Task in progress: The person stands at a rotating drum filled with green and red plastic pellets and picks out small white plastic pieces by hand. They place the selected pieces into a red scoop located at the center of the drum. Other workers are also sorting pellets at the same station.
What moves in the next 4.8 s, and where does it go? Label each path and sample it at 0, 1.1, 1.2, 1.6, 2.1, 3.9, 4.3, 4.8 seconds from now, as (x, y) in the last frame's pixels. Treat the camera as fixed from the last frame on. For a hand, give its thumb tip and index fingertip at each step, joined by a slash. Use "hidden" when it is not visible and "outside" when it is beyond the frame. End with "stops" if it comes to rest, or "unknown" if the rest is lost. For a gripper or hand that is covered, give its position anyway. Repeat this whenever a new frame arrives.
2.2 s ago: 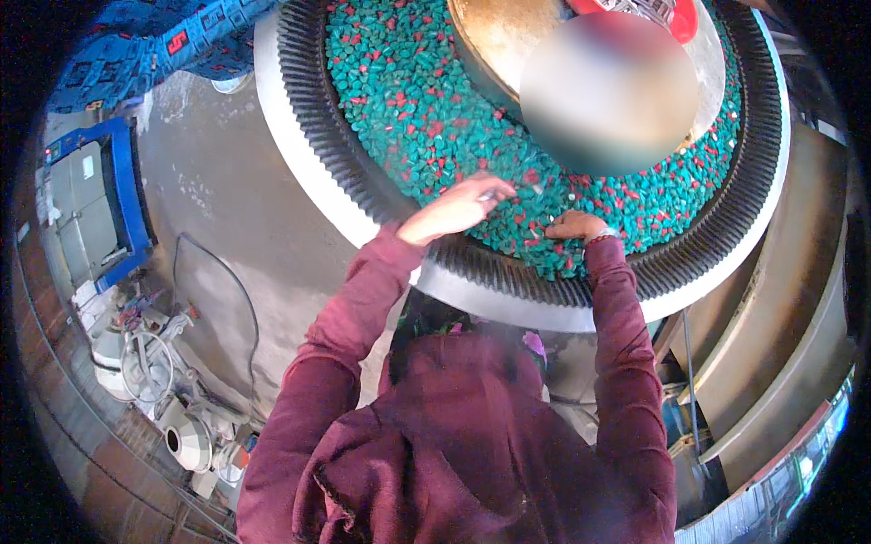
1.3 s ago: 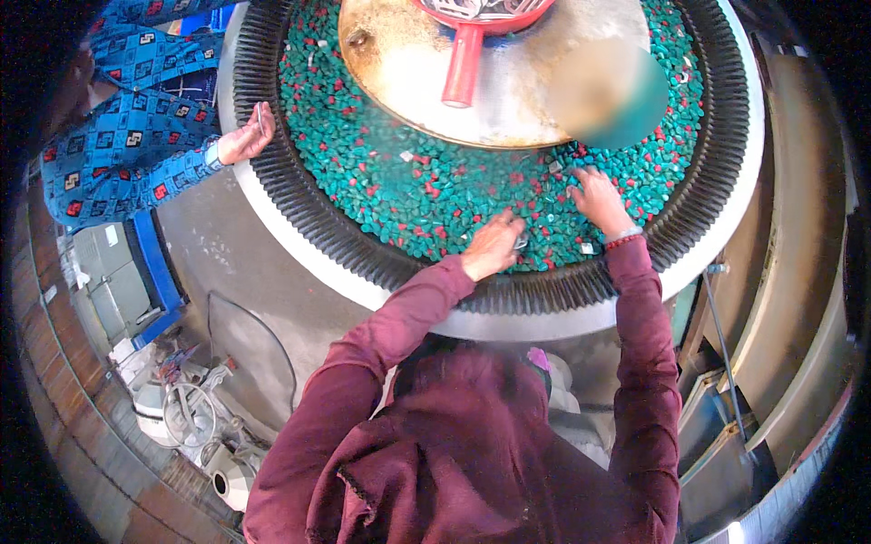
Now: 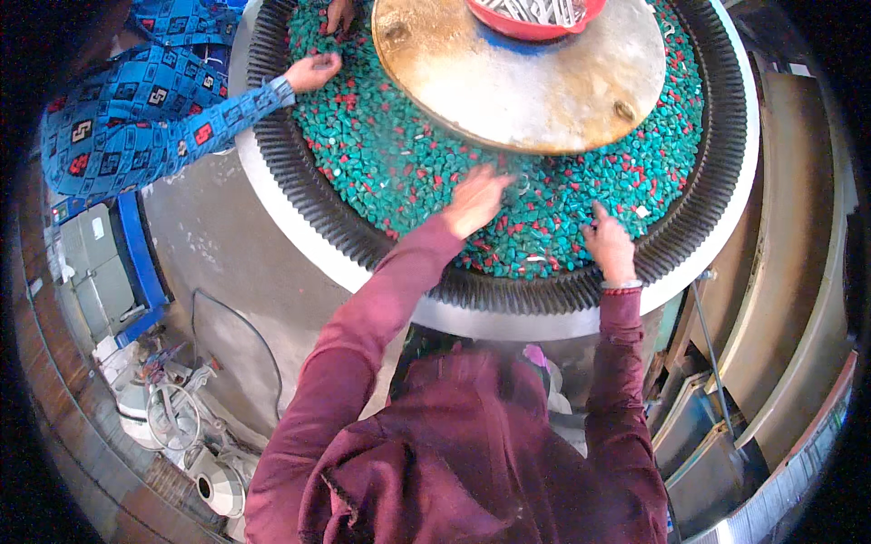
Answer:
white plastic buckle pieces: hidden hidden hidden (494, 232) (543, 180) hidden hidden hidden
white plastic buckle: hidden (483, 251) (483, 251) (617, 233) hidden hidden hidden hidden
left hand: (489, 196)/(511, 178) (440, 211)/(448, 199) (472, 231)/(471, 219) (498, 247)/(506, 231) (535, 151)/(567, 137) (410, 256)/(431, 242) (559, 182)/(553, 150) (535, 254)/(545, 256)
right hand: (585, 230)/(597, 203) (586, 248)/(585, 247) (593, 243)/(595, 242) (613, 227)/(610, 212) (634, 193)/(649, 151) (518, 200)/(539, 175) (542, 252)/(553, 234) (606, 239)/(600, 220)

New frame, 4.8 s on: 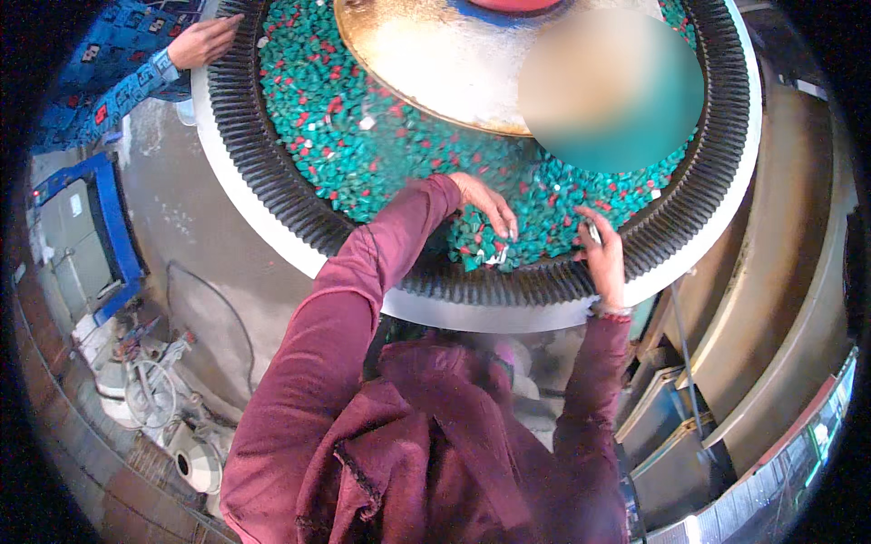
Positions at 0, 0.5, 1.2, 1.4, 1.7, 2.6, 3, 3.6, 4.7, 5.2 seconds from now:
bunch of white plastic buckles: (593, 234) (504, 223) (607, 280) (611, 283) (619, 273) (609, 305) (605, 264) (516, 240) hidden hidden
left hand: (503, 241)/(514, 242) (483, 220)/(490, 197) (480, 151)/(465, 141) (484, 193)/(473, 179) (447, 265)/(450, 243) (532, 149)/(522, 130) (533, 183)/(536, 174) (481, 222)/(497, 230) (401, 223)/(406, 190) (381, 205)/(389, 173)
right hand: (580, 231)/(577, 211) (493, 221)/(484, 220) (606, 302)/(622, 240) (624, 321)/(633, 254) (624, 301)/(639, 241) (623, 316)/(624, 280) (601, 272)/(601, 239) (508, 255)/(504, 226) (519, 247)/(495, 223) (583, 175)/(581, 152)

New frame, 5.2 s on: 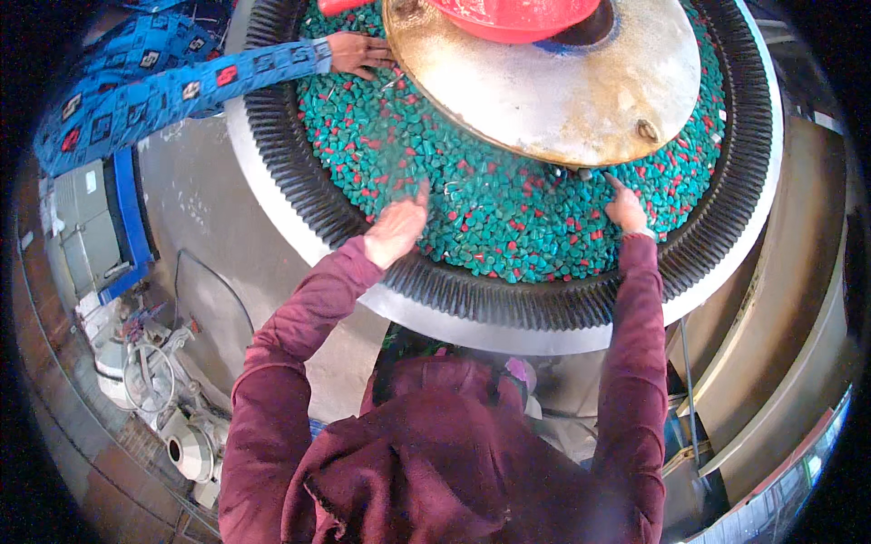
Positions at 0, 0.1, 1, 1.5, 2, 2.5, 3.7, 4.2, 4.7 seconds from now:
bunch of white plastic buckles: hidden hidden (590, 298) (617, 368) (600, 372) (596, 366) (541, 320) (542, 254) (540, 307)
left hand: (410, 218)/(420, 187) (404, 222)/(416, 199) (494, 159)/(492, 154) (524, 184)/(519, 170) (467, 277)/(486, 263) (460, 192)/(474, 181) (446, 234)/(452, 226) (422, 200)/(420, 188) (485, 172)/(471, 161)
right hand: (607, 203)/(607, 180) (587, 205)/(589, 187) (603, 305)/(595, 268) (631, 386)/(642, 344) (609, 385)/(618, 362) (612, 374)/(606, 353) (540, 310)/(545, 291) (528, 251)/(543, 243) (545, 314)/(558, 267)

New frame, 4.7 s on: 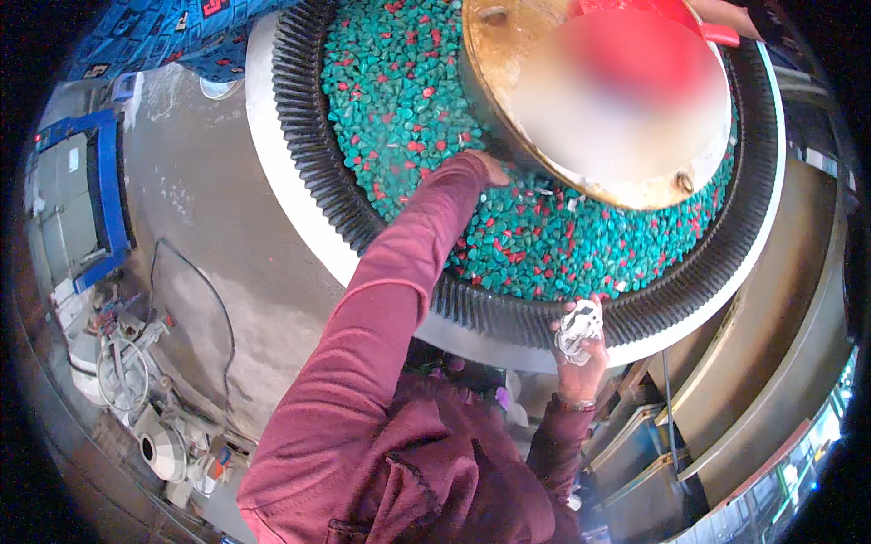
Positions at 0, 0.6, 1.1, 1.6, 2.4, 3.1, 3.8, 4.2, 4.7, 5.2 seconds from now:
bunch of white plastic buckles: (580, 330) (578, 392) (601, 410) (626, 359) (614, 314) (604, 283) (700, 99) hidden hidden hidden
white plastic buckle: hidden hidden hidden hidden hidden (526, 255) (646, 19) hidden hidden hidden
left hand: (510, 188)/(492, 174) (439, 270)/(458, 270) (516, 262)/(546, 215) (536, 306)/(550, 292) (513, 183)/(509, 178) (516, 254)/(517, 254) (650, 15)/outside (507, 158)/(502, 160) (572, 202)/(566, 181) (534, 275)/(532, 258)
right hand: (588, 338)/(594, 292) (583, 402)/(600, 367) (609, 418)/(622, 388) (618, 361)/(634, 327) (599, 280)/(602, 275) (610, 288)/(600, 271) (736, 89)/(713, 63) (676, 228)/(667, 214) (575, 197)/(581, 184) (555, 273)/(562, 261)

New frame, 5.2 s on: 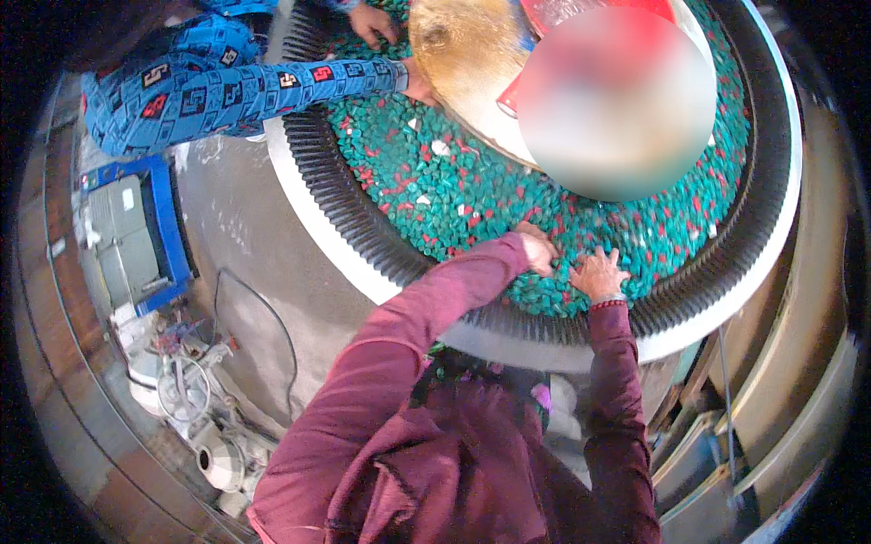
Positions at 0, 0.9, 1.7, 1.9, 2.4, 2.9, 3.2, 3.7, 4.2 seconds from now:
bunch of white plastic buckles: hidden hidden hidden hidden (596, 264) (626, 247) (566, 239) (550, 259) (617, 304)
left hand: (547, 275)/(547, 260) (580, 192)/(575, 179) (496, 283)/(515, 272) (479, 234)/(500, 211) (590, 207)/(579, 190) (529, 250)/(553, 243) (516, 240)/(542, 202) (530, 244)/(530, 209) (499, 167)/(477, 148)
right hand: (570, 272)/(579, 259) (609, 296)/(615, 258) (564, 222)/(577, 203) (567, 242)/(571, 229) (592, 273)/(584, 271) (608, 253)/(612, 235) (566, 243)/(568, 214) (554, 255)/(557, 247) (620, 307)/(633, 274)

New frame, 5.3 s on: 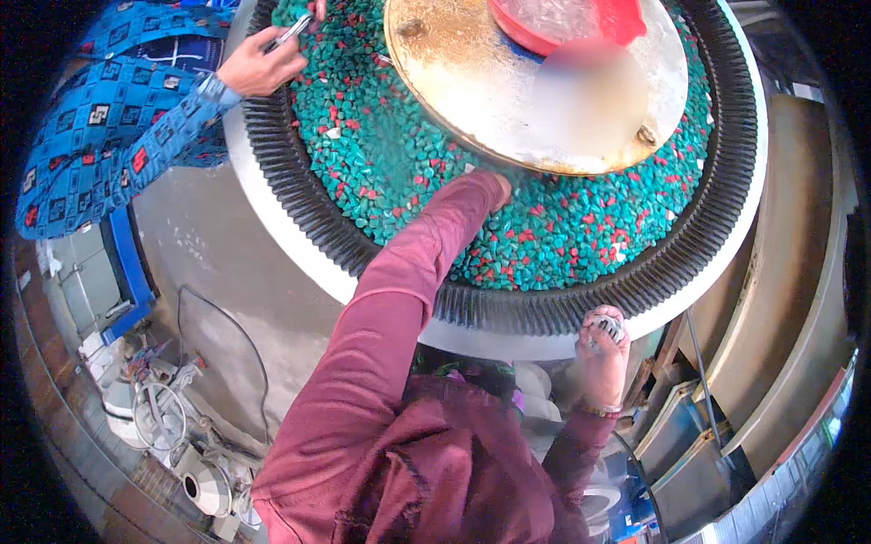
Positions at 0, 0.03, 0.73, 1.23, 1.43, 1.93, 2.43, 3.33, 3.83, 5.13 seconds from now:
bunch of white plastic buckles: (606, 329) (609, 332) (516, 257) (637, 291) (660, 280) (696, 116) hidden hidden hidden hidden
white plastic buckle: hidden hidden hidden hidden hidden hidden (514, 193) (583, 230) outside hidden
left hand: (494, 211)/(499, 197) (495, 213)/(497, 200) (506, 265)/(520, 241) (451, 149)/(436, 139) (491, 179)/(478, 166) (466, 277)/(470, 265) (513, 211)/(511, 179) (459, 184)/(458, 167) (499, 169)/(493, 163) (485, 238)/(483, 227)
right hand: (599, 321)/(606, 305) (602, 326)/(609, 310) (514, 271)/(515, 264) (631, 298)/(647, 259) (653, 293)/(680, 242) (682, 101)/(681, 58) (610, 7)/outside (585, 233)/(608, 190) unknown

